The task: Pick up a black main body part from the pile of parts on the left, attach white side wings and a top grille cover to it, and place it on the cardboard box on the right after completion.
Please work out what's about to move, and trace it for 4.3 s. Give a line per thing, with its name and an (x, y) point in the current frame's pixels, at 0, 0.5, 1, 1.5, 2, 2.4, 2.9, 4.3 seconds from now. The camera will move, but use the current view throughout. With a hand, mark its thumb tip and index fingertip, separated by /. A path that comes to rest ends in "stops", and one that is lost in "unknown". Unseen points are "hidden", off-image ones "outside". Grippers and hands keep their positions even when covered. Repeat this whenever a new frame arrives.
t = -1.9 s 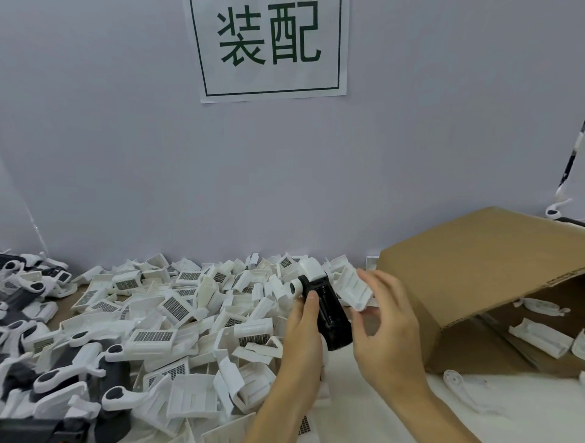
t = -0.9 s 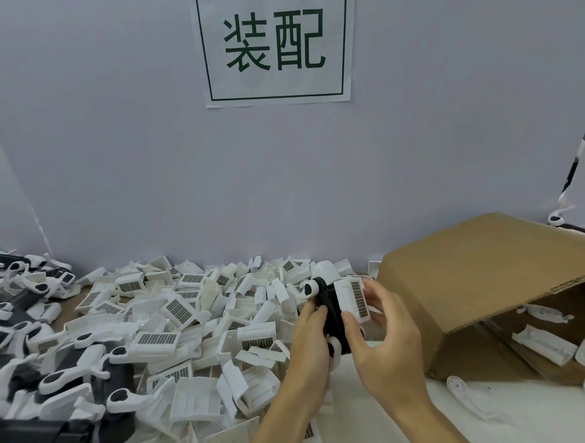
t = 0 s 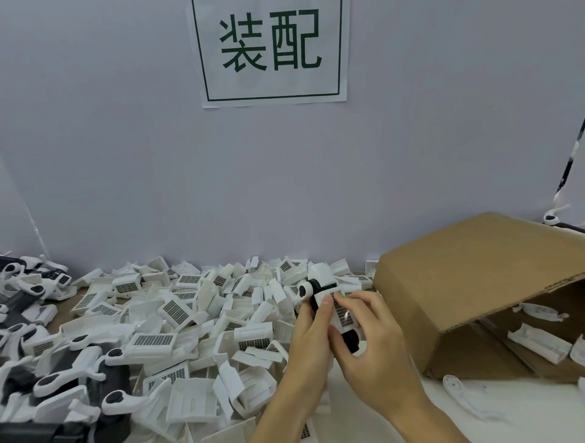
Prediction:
black robot dog body with white legs: (335, 312) (333, 312) (326, 313) (343, 321) (346, 323) (346, 324) (346, 319) (343, 306)
white grille cover: (338, 311) (337, 311) (327, 312) (344, 322) (346, 323) (346, 324) (346, 317) (341, 299)
left hand: (331, 298)/(340, 288) (332, 296)/(337, 288) (324, 292)/(331, 287) (335, 294)/(349, 299) (341, 295)/(359, 309) (339, 295)/(358, 315) (336, 298)/(356, 305) (344, 313)/(351, 296)
right hand: (328, 326)/(328, 295) (329, 326)/(326, 292) (324, 328)/(315, 297) (350, 301)/(323, 307) (351, 295)/(331, 309) (350, 296)/(330, 313) (352, 297)/(330, 308) (352, 306)/(339, 299)

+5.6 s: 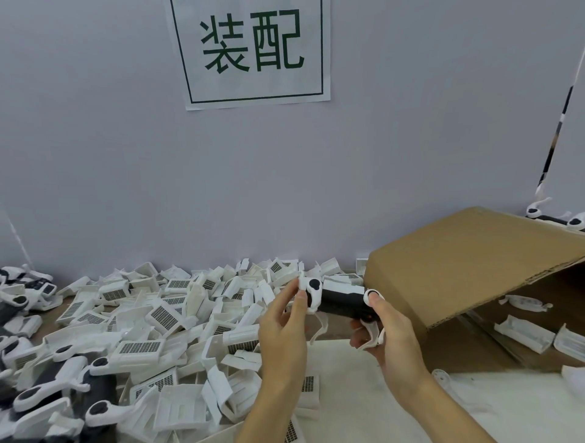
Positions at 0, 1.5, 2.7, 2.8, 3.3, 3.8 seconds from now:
black robot dog body with white legs: (339, 301) (323, 308) (346, 292) (341, 293) (337, 294) (374, 253)
white grille cover: (343, 287) (321, 309) (353, 284) (344, 287) (342, 282) hidden
left hand: (300, 289)/(302, 273) (286, 289)/(296, 294) (294, 285)/(317, 283) (301, 283)/(324, 289) (302, 283)/(311, 278) (305, 306)/(318, 297)
right hand: (366, 296)/(347, 297) (360, 335)/(336, 282) (363, 308)/(359, 287) (357, 309)/(364, 280) (353, 303)/(354, 306) (387, 264)/(367, 282)

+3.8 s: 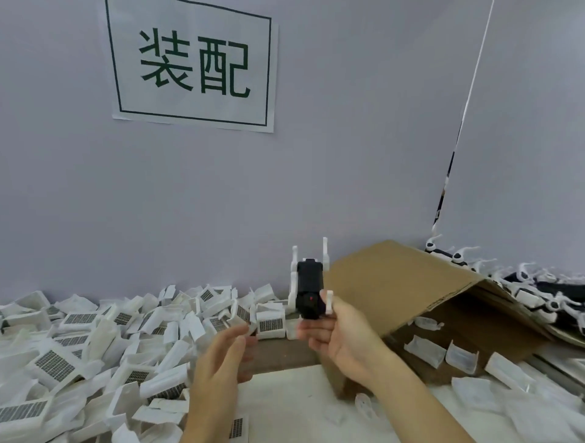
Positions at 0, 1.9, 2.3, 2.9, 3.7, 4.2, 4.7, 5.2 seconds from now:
black robot dog body with white legs: (310, 287) hidden hidden hidden (427, 244) stops
black robot dog body with white legs: hidden hidden hidden hidden (279, 317) (253, 325) (261, 322) (263, 324)

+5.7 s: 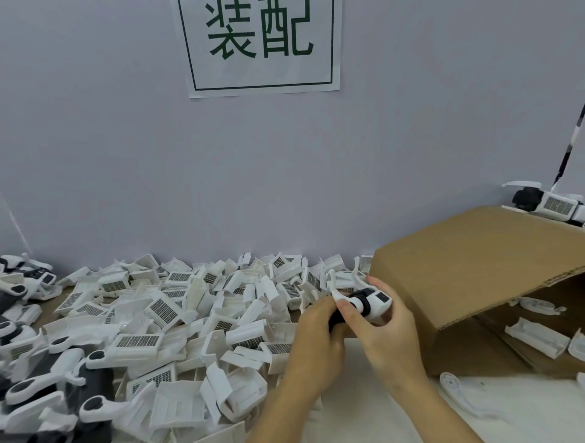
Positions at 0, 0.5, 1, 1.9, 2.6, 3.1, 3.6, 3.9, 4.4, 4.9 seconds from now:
black robot dog body with white legs: (356, 306) (358, 307) (326, 293) (314, 298) (319, 300) stops
left hand: (336, 321)/(361, 313) (348, 321)/(354, 304) (312, 289)/(321, 280) (297, 284)/(320, 283) (306, 287)/(329, 286) stops
right hand: (338, 307)/(358, 278) (346, 296)/(361, 285) (357, 299)/(346, 289) (350, 319)/(325, 305) (322, 328)/(316, 305) (325, 332)/(319, 299) (322, 321)/(321, 298) (324, 331)/(319, 304) (326, 332)/(321, 305) (321, 327)/(319, 304)

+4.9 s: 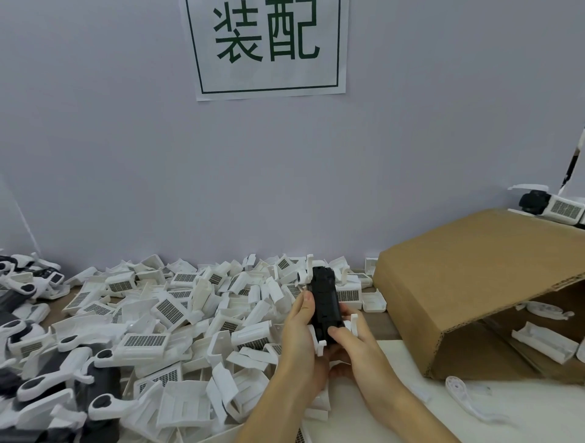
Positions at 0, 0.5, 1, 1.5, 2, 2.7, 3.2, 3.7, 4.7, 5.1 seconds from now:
black robot dog body with white legs: (325, 304) (324, 304) (318, 303) (270, 282) (286, 284) (291, 282) (291, 284) (332, 296) (315, 288) (315, 289)
white grille cover: (374, 301) (374, 301) (374, 301) (374, 301) (374, 301) (369, 294) (365, 288) (376, 291) (361, 305) (360, 309)
left hand: (315, 291)/(330, 287) (313, 292)/(332, 291) (306, 295)/(335, 301) (293, 268)/(290, 277) (280, 275)/(294, 278) (280, 275)/(292, 273) (278, 278)/(294, 279) (327, 285)/(339, 292) (334, 288)/(324, 282) (339, 293)/(322, 280)
right hand: (326, 329)/(324, 306) (329, 335)/(323, 309) (326, 318)/(319, 306) (345, 326)/(333, 312) (352, 319)/(340, 310) (328, 287)/(356, 294) (353, 288)/(362, 307) (372, 294)/(373, 280) (372, 299)/(358, 301) (370, 296)/(371, 284)

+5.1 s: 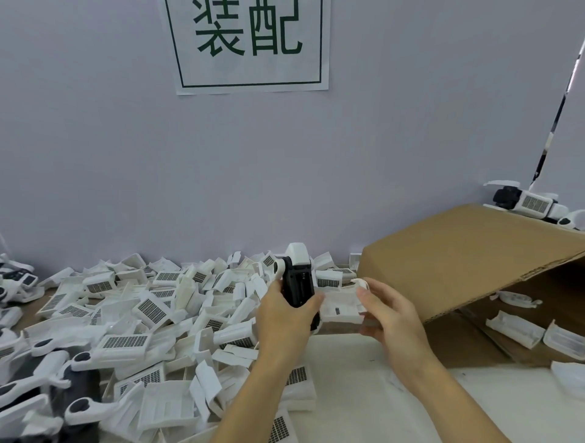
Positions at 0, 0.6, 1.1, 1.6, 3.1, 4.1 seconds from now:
black robot dog body with white legs: (299, 285) (308, 288) (319, 293) (318, 288) (326, 288) (326, 282)
white grille cover: (343, 303) (350, 283) (329, 297) (323, 288) (326, 285) (326, 279)
left hand: (323, 288)/(306, 276) (312, 291)/(314, 278) (324, 276)/(335, 273) (319, 273)/(330, 268) (324, 280)/(341, 285) (328, 292)/(334, 277)
right hand: (353, 290)/(354, 279) (340, 298)/(354, 264) (332, 316)/(323, 271) (320, 303)/(328, 262) (334, 281)/(317, 285) (342, 283)/(326, 279)

